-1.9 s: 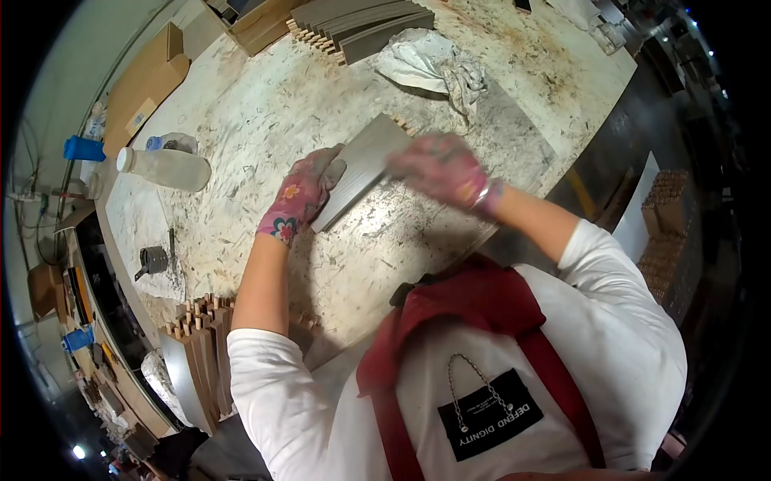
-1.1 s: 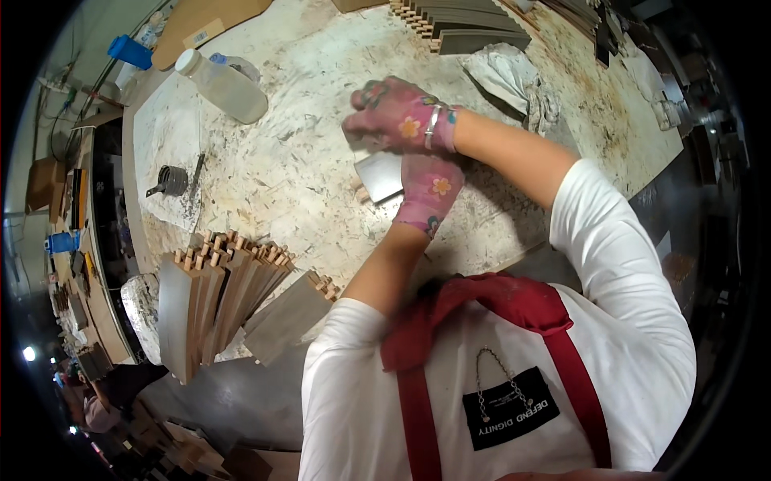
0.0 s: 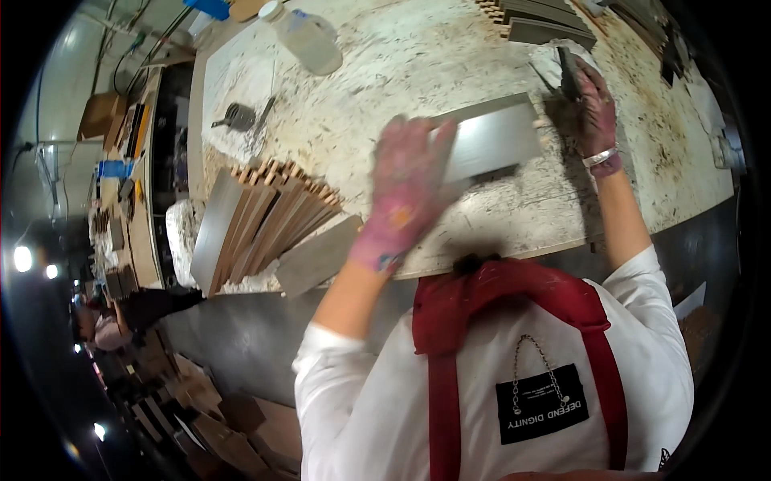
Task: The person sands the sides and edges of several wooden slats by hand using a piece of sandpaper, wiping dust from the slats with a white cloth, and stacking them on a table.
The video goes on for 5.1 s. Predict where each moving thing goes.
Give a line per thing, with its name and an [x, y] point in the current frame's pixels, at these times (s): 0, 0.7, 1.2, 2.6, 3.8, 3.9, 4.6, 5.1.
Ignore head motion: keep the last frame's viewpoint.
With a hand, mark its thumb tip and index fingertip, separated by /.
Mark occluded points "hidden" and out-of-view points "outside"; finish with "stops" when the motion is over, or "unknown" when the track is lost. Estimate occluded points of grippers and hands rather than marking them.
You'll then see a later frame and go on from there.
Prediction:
folded gray sandpaper: [567, 75] [524, 103] [559, 121] [424, 141] [495, 98] [550, 86] [532, 63] [553, 88]
gray wooden slat with dowels: [476, 142] [315, 242] stops
gray wooden slat with dowels: [488, 176] [488, 176] [488, 176] [482, 128] [464, 128] [479, 124] stops
left hand: [462, 181]/[450, 122] [373, 295]/[367, 276] [397, 273]/[396, 251] [507, 156]/[503, 131] [495, 160]/[503, 143] [498, 157]/[502, 137] [453, 159]/[440, 108] [443, 155]/[444, 113]
right hand: [577, 73]/[569, 61] [533, 102]/[522, 90] [570, 119]/[559, 107] [447, 148]/[436, 143] [497, 103]/[495, 94] [539, 90]/[540, 80] [537, 66]/[535, 57] [562, 84]/[555, 77]

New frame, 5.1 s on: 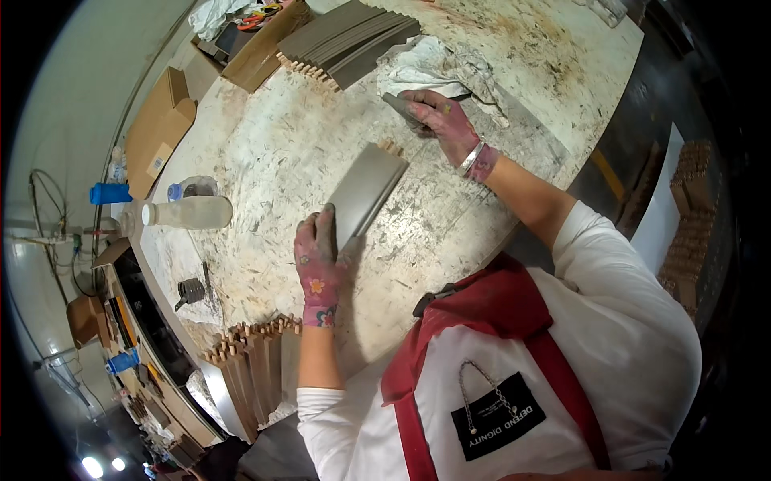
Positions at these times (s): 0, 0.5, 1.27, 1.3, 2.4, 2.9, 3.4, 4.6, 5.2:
folded gray sandpaper: [401, 108] [403, 109] [359, 140] [359, 140] [413, 115] [349, 153] [342, 158] [288, 218] [370, 109]
gray wooden slat with dowels: [363, 196] [360, 204] [361, 182] [361, 181] [364, 181] [351, 210] [358, 205] [362, 184] [338, 191]
left hand: [348, 238]/[325, 205] [333, 260]/[362, 236] [367, 212]/[328, 184] [366, 211]/[328, 184] [358, 193]/[347, 169] [409, 212]/[385, 184] [415, 209]/[391, 184] [367, 245]/[316, 221] [344, 232]/[309, 197]
right hand: [405, 100]/[399, 95] [411, 101]/[399, 97] [360, 142]/[365, 127] [357, 146]/[362, 130] [417, 125]/[410, 106] [351, 159]/[343, 150] [348, 163]/[337, 154] [287, 225]/[281, 206] [376, 105]/[369, 97]

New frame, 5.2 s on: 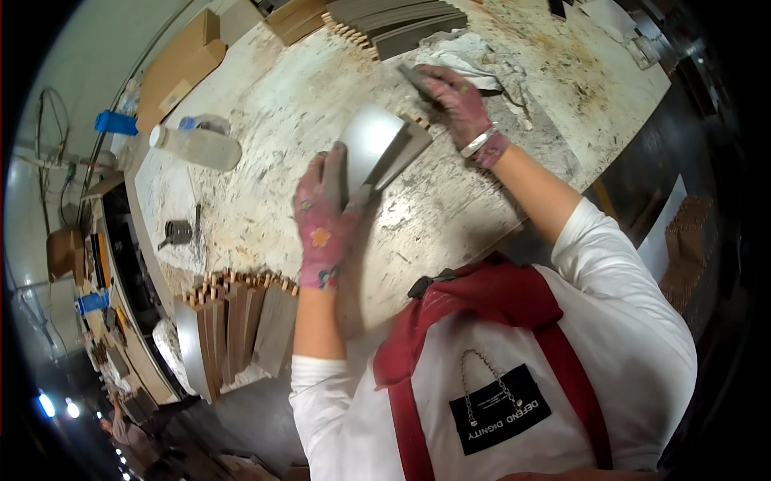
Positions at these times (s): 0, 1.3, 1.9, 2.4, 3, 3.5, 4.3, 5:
folded gray sandpaper: [416, 82] [447, 150] [420, 151] [371, 131] [323, 183] [426, 92] [465, 91] [412, 118]
gray wooden slat with dowels: [365, 150] [274, 330] stops
gray wooden slat with dowels: [402, 154] [387, 157] [390, 154] [374, 173] [384, 163] [377, 161] [373, 143] [400, 151]
left hand: [361, 191]/[337, 148] [395, 173]/[375, 141] [371, 163]/[368, 142] [442, 182]/[436, 148] [422, 165]/[410, 137] [424, 175]/[420, 146] [363, 171]/[352, 146] [388, 185]/[379, 144]
right hand: [423, 78]/[416, 72] [447, 152]/[449, 142] [428, 162]/[416, 153] [381, 140]/[371, 121] [328, 188]/[319, 179] [417, 94]/[415, 79] [475, 87]/[465, 80] [408, 122]/[412, 110]

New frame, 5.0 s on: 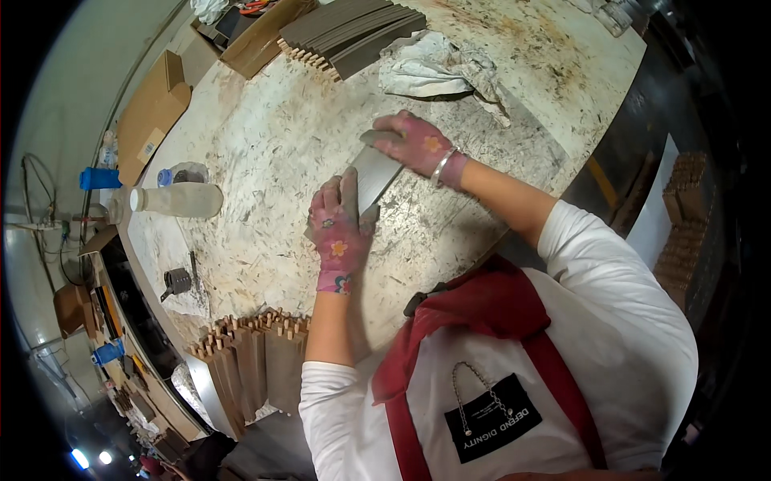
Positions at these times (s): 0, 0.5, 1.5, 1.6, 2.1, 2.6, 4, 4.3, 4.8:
folded gray sandpaper: [377, 138] [358, 236] [307, 225] [296, 204] [337, 133] [358, 125] [396, 121] [323, 200] [311, 171]
gray wooden slat with dowels: [371, 176] [361, 188] [354, 205] [353, 206] [352, 195] [330, 225] [283, 375] stops
left hand: [367, 210]/[348, 172] [340, 192]/[341, 166] [410, 190]/[389, 159] [406, 194]/[392, 162] [360, 223]/[309, 206] [351, 248]/[312, 221] [435, 225]/[436, 200] [417, 196]/[391, 166] [412, 203]/[385, 175]
right hand: [374, 143]/[376, 129] [374, 243]/[364, 237] [318, 226]/[312, 225] [297, 206]/[287, 204] [339, 137]/[334, 125] [360, 133]/[347, 115] [399, 116]/[394, 113] [335, 205]/[320, 194] [315, 173]/[304, 162]

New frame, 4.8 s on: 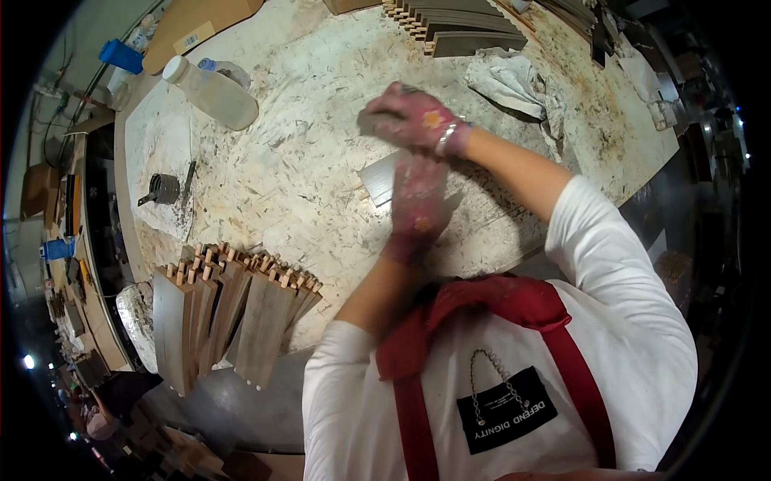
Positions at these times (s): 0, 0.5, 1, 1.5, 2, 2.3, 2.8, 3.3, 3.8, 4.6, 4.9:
folded gray sandpaper: [373, 124] [429, 113] [430, 118] [422, 121] [419, 121] stops
gray wooden slat with dowels: [407, 168] [407, 165] [419, 182] [416, 192] [404, 195] [401, 195] [394, 191] stops
left hand: [455, 196]/[443, 160] [381, 202]/[345, 176] [391, 223]/[379, 192] [398, 212]/[394, 205] [392, 230]/[397, 219] [392, 227]/[397, 217] [350, 202]/[349, 200] [387, 223]/[390, 207] [329, 196]/[328, 191] [359, 202]/[356, 208] [382, 218]/[383, 209]
right hand: [378, 127]/[370, 112] [437, 118]/[431, 107] [439, 123]/[435, 111] [430, 126]/[426, 113] [423, 131]/[422, 114] stops

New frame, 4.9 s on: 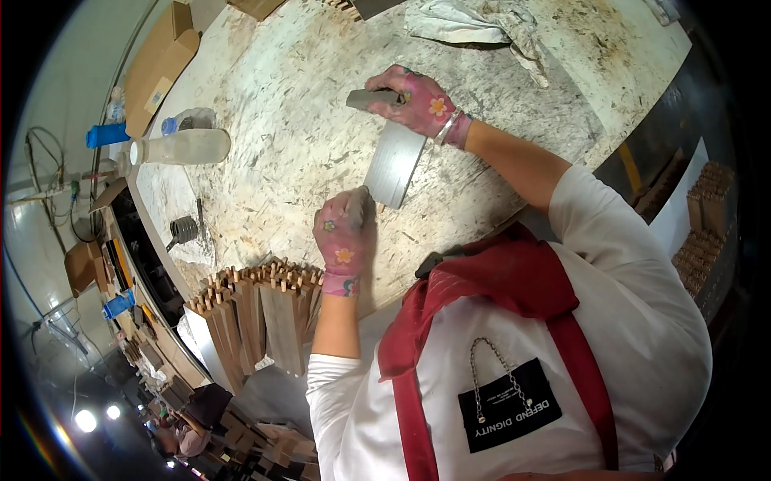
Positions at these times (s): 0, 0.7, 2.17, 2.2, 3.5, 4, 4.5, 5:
folded gray sandpaper: [366, 99] [367, 99] [376, 75] [373, 76] [311, 122] hidden hidden hidden
gray wooden slat with dowels: [396, 159] [392, 157] [386, 139] [384, 140] [241, 126] [296, 149] [301, 214] [211, 288]
thin dark metal scraper: [201, 219] [201, 219] [201, 219] [201, 219] [201, 219] [201, 219] [205, 198] hidden
left hand: [364, 201]/[363, 192] [321, 193]/[316, 182] [385, 199]/[347, 176] [376, 194]/[335, 175] [159, 388]/[146, 382] [193, 297]/[190, 290] [225, 211]/[228, 207] [181, 236]/[176, 226]
right hand: [371, 110]/[369, 87] [370, 111]/[371, 88] [380, 79]/[378, 71] [381, 77]/[377, 71] [286, 114]/[260, 114] [336, 151]/[335, 140] [344, 250]/[342, 239] [237, 334]/[234, 310]

